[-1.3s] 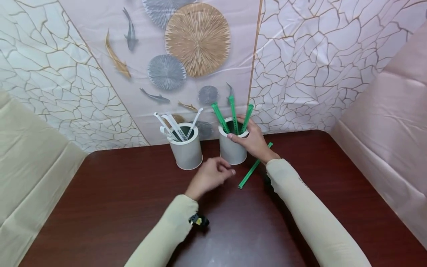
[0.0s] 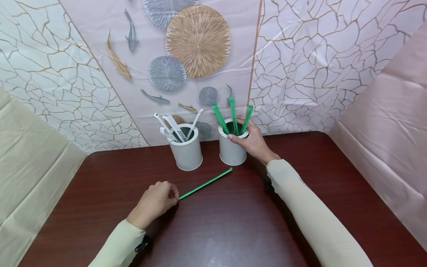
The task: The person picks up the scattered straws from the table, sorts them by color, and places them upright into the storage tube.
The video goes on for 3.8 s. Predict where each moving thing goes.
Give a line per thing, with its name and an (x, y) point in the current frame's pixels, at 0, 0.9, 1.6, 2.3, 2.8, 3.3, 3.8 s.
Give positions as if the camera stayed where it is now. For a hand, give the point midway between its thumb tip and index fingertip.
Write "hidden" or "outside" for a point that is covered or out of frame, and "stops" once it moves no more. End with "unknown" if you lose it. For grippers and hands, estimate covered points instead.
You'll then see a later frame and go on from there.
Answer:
green wrapped straw: (204, 185) (200, 186) (201, 187) (203, 172) (200, 127) (208, 103) (222, 118)
left hand: (181, 199) (209, 181) (209, 184) (208, 163) (203, 126) (210, 101) (224, 117)

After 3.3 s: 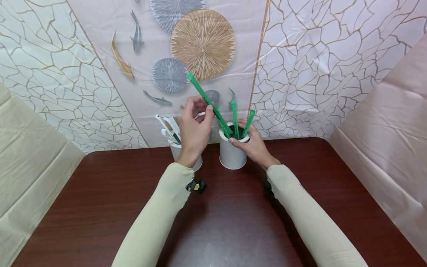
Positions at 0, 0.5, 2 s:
green wrapped straw: (211, 106) (223, 121) (224, 127)
left hand: (213, 104) (226, 120) (200, 152)

